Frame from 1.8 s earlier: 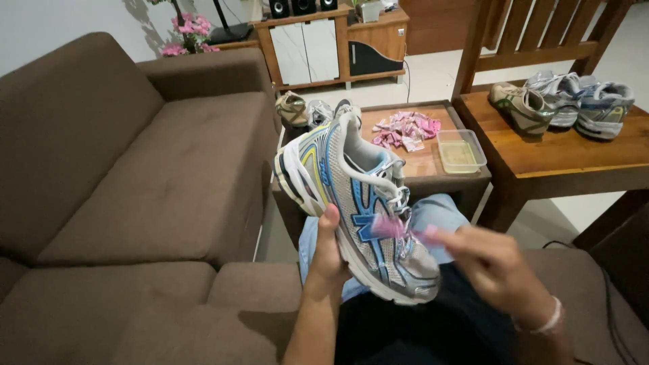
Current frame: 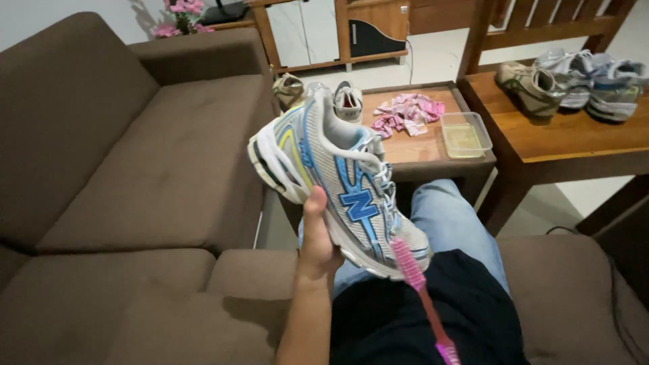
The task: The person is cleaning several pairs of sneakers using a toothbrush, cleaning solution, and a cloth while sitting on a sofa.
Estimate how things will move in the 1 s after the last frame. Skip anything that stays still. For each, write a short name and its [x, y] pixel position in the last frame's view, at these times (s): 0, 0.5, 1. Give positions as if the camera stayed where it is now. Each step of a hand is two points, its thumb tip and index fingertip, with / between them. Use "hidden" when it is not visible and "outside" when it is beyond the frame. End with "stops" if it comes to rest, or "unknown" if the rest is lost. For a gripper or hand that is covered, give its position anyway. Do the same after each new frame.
pink toothbrush: hidden [397, 242] [392, 228]
left hand: [318, 185]/[338, 159] [323, 190]/[350, 168] [319, 190]/[346, 166]

